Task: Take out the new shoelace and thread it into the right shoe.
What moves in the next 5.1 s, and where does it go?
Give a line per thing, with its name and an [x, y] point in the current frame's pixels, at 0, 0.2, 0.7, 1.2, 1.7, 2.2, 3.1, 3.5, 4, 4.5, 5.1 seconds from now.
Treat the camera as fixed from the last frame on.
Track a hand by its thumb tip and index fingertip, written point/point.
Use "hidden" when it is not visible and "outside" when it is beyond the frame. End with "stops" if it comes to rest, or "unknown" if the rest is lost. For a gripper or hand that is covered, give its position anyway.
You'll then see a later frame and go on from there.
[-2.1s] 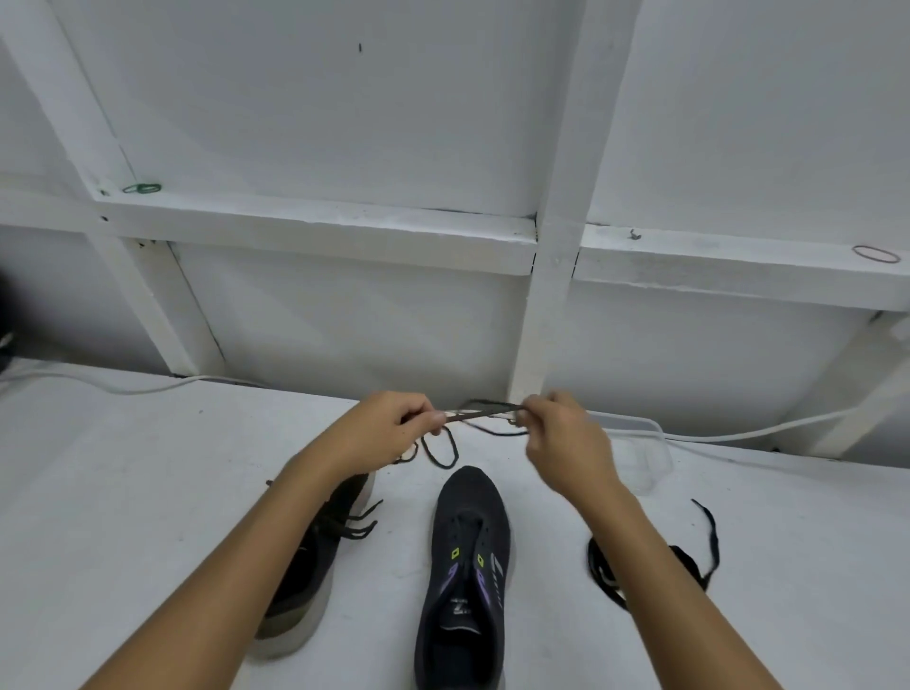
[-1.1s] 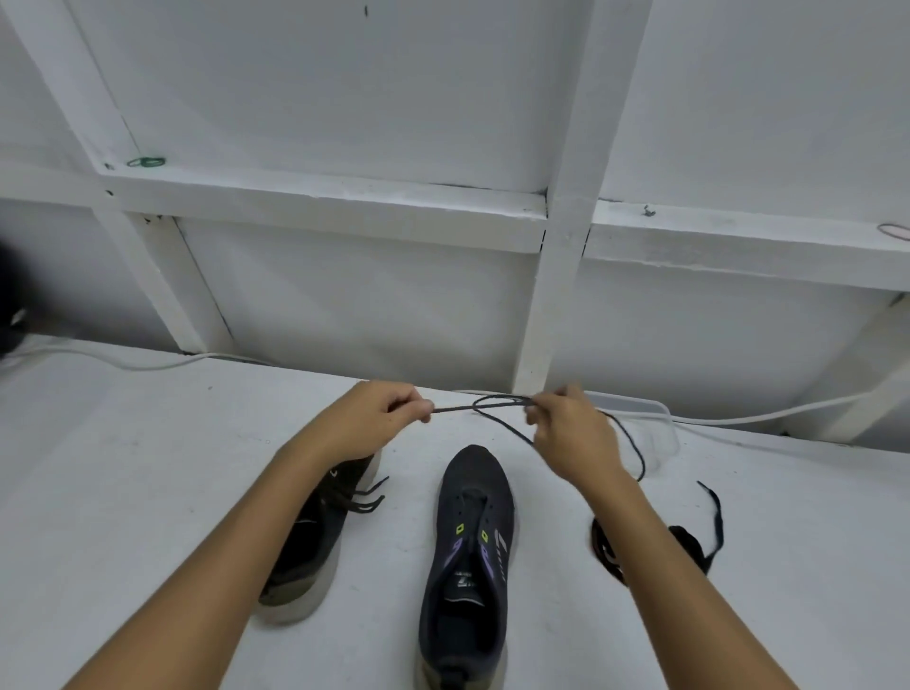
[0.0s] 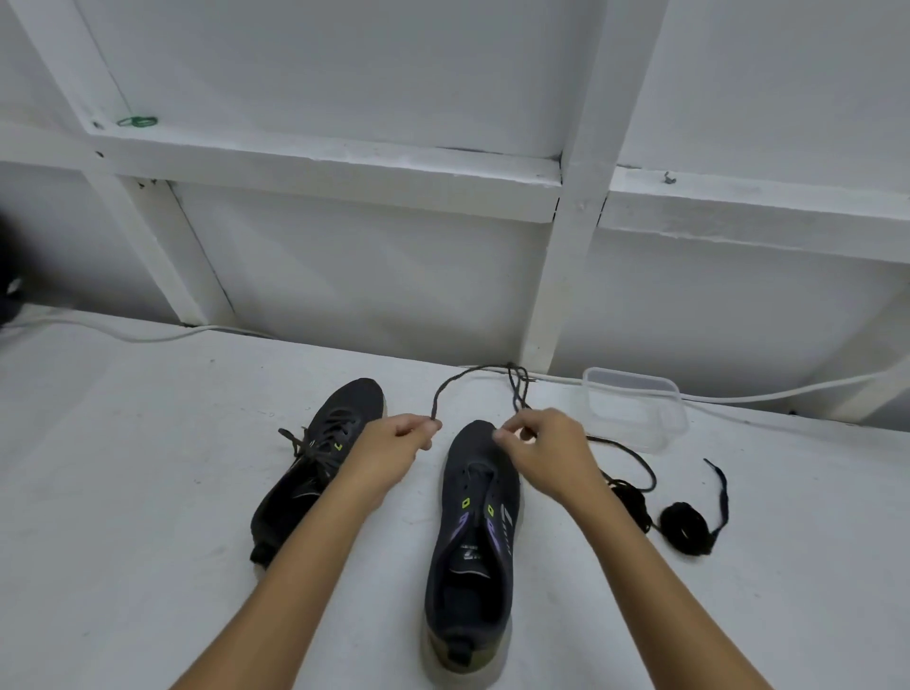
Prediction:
loose dark shoelace: [515, 378] [516, 400] [515, 405] [518, 406] [517, 406] [518, 405] [524, 414] stops
left hand: [433, 421]/[439, 425] [439, 446]/[441, 441] [449, 473]/[451, 468] [442, 467]/[448, 465] [450, 469]/[458, 455] [454, 464]/[443, 437] [481, 474]/[489, 474] [486, 476]/[493, 478] [481, 468]/[486, 473] [477, 480]/[482, 477] [486, 480]/[489, 474]
right hand: [498, 431]/[500, 438] [486, 468]/[482, 467] [473, 475]/[472, 468] [474, 474]/[470, 468] [467, 473]/[462, 461] [482, 472]/[476, 475] [534, 473]/[529, 458] [514, 479]/[517, 460] [513, 464]/[517, 468] [520, 477]/[510, 479] [513, 472]/[506, 479]

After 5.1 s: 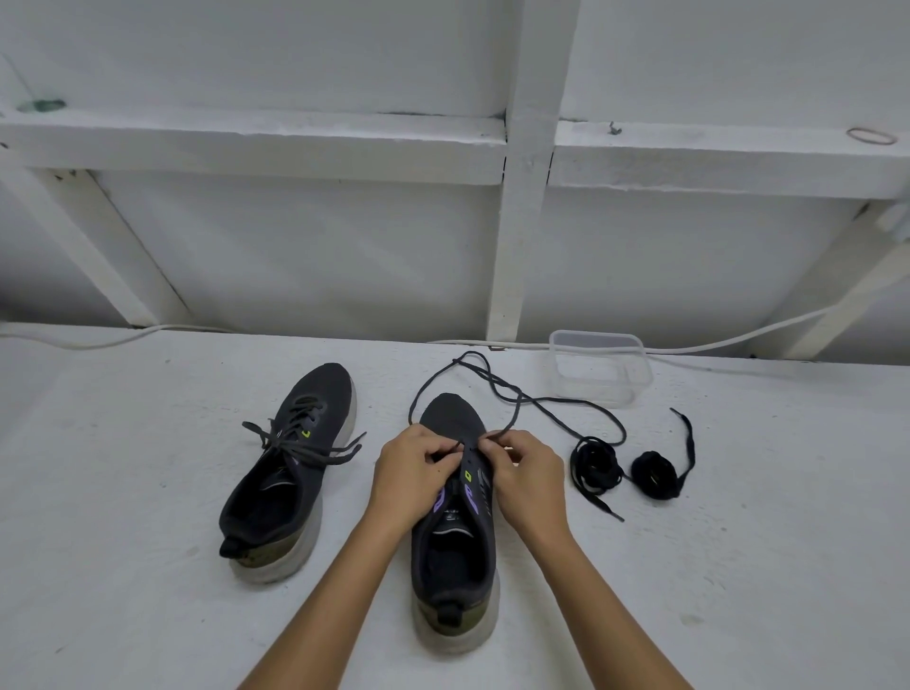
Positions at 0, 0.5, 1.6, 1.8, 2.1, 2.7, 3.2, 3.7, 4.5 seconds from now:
loose dark shoelace: [493, 381] [492, 381] [489, 380] [488, 380] [487, 380] [482, 376] [464, 346] [451, 411] [477, 364]
left hand: [459, 451]/[461, 444] [460, 446]/[462, 444] [437, 421]/[436, 412] [434, 420]/[431, 416] [440, 403]/[448, 392] [474, 456]/[440, 459] [467, 458]/[440, 450] [465, 459]/[437, 451] [462, 455]/[444, 426]
right hand: [485, 440]/[478, 447] [477, 449]/[471, 466] [459, 427]/[455, 424] [465, 422]/[456, 420] [452, 416]/[441, 414] [443, 412]/[442, 428] [474, 263]/[465, 278] [450, 409]/[458, 409] [472, 306]/[479, 335]

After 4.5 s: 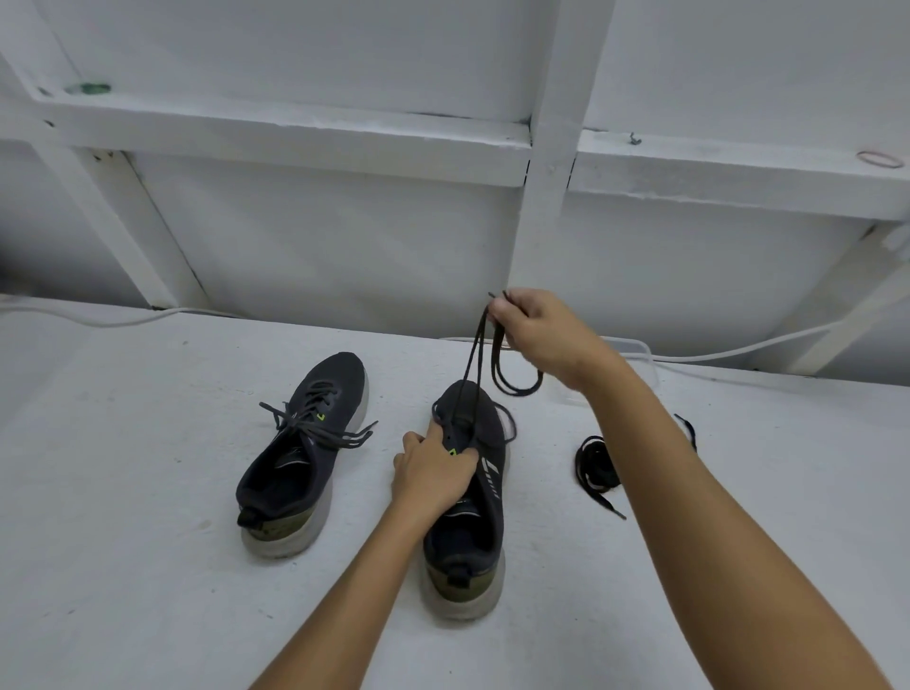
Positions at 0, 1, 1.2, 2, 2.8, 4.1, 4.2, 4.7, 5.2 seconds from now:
loose dark shoelace: [493, 356] [479, 381] [487, 378] [481, 369] [478, 335] [466, 359] [472, 360] [484, 364] [461, 391]
left hand: [471, 446]/[454, 418] [449, 392]/[455, 396] [464, 382]/[473, 379] [480, 451]/[467, 418] [486, 447]/[466, 409] [451, 352]/[465, 357] [461, 349]/[476, 351] [439, 356]/[407, 395] [425, 318]/[433, 325]
right hand: [491, 299]/[497, 327] [498, 422]/[480, 413] [489, 422]/[476, 426] [469, 387]/[470, 396] [474, 307]/[479, 324] [479, 380]/[460, 371] [463, 392]/[446, 385] [509, 342]/[503, 353] [581, 341]/[573, 330]

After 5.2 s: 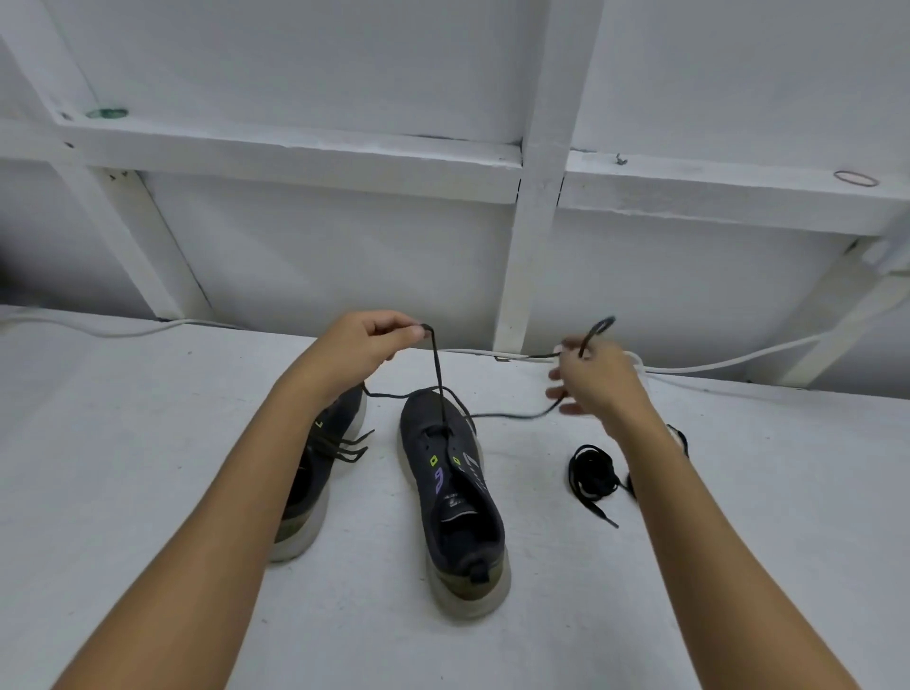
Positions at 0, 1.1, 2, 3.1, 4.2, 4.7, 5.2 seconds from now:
loose dark shoelace: [455, 398] [474, 353] [487, 341] [496, 352] [487, 377] stops
left hand: [419, 328]/[427, 334] [418, 349]/[399, 373] [408, 350]/[409, 371] [415, 410]/[422, 406] [432, 428]/[429, 427] [440, 429]/[440, 427] [453, 431]/[445, 417]
right hand: [571, 350]/[564, 340] [507, 362]/[496, 367] [518, 341]/[503, 346] [474, 424]/[469, 429] [452, 439]/[446, 431] [451, 438]/[443, 430] [474, 430]/[467, 438]

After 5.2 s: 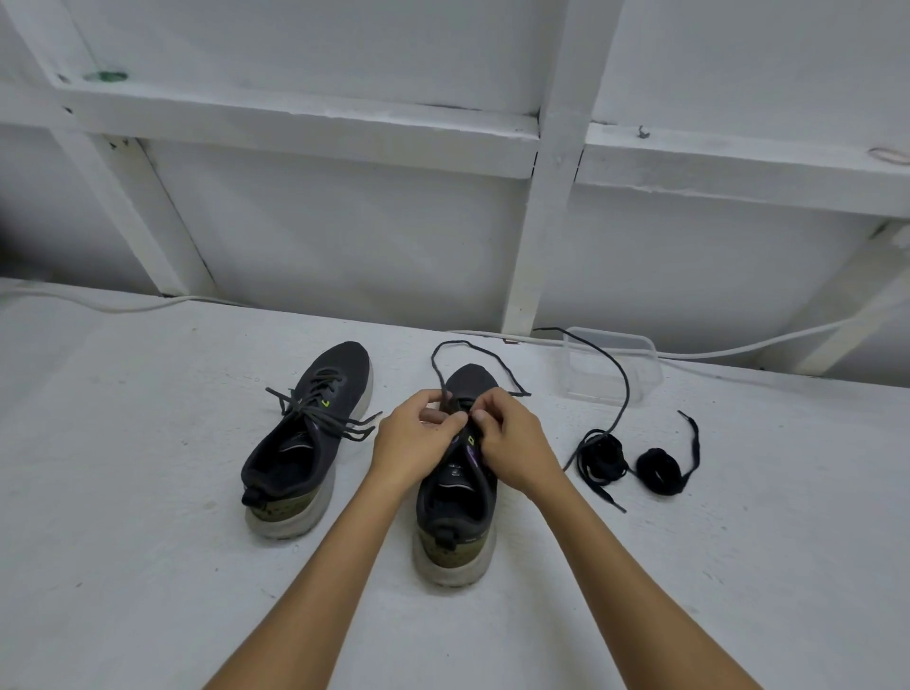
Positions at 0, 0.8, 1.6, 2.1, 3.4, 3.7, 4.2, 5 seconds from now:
loose dark shoelace: [496, 357] [467, 366] [441, 351] [445, 365] [500, 369] [471, 355] [491, 371] [491, 372]
left hand: [462, 413]/[454, 399] [459, 422]/[465, 376] [404, 382]/[398, 354] [481, 427]/[447, 424] [476, 444]/[469, 396] [473, 441]/[467, 429] [464, 442]/[465, 444] [503, 439]/[482, 413]
right hand: [483, 412]/[476, 420] [488, 426]/[488, 427] [496, 415]/[498, 426] [489, 421]/[487, 434] [507, 368]/[495, 368] [492, 357]/[478, 358] [487, 389]/[497, 403] [496, 379]/[512, 414]

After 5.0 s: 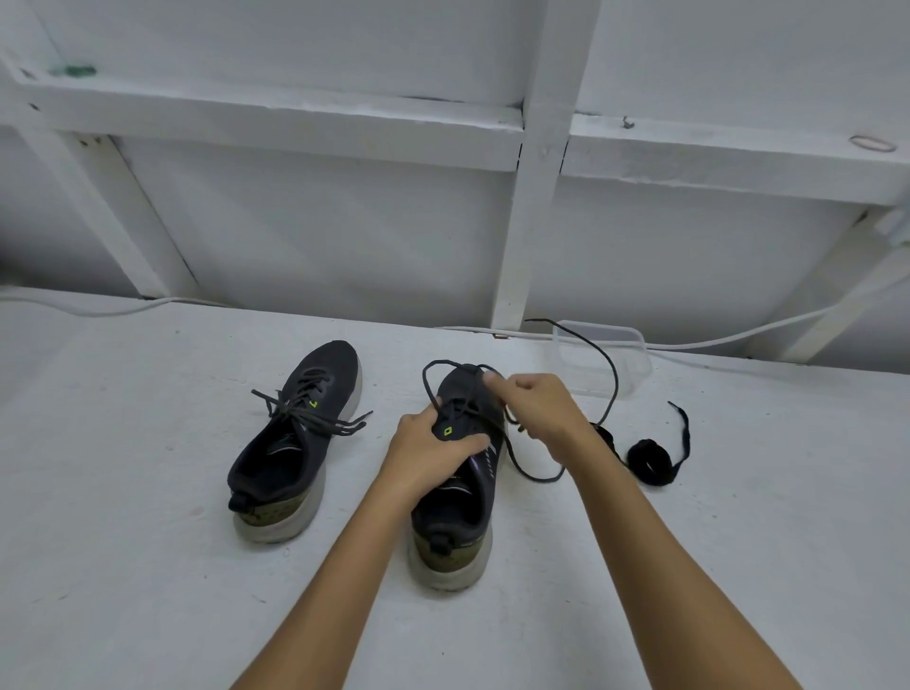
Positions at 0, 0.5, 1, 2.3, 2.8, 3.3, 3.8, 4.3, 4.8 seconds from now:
loose dark shoelace: [481, 368] [462, 368] [527, 322] [493, 371] [506, 421] [504, 437] [490, 363] [516, 356] [496, 382]
left hand: [493, 436]/[472, 410] [467, 443]/[465, 423] [463, 443]/[451, 414] [475, 457]/[451, 428] [476, 453]/[450, 417] [473, 455]/[453, 434] [475, 438]/[483, 397] [483, 422]/[434, 427] [487, 390]/[490, 381]
right hand: [485, 375]/[503, 410] [461, 396]/[464, 408] [536, 303]/[536, 320] [490, 390]/[488, 404] [498, 385]/[496, 374] [482, 400]/[482, 411] [484, 328]/[482, 330] [491, 443]/[503, 448] [496, 368]/[492, 380]

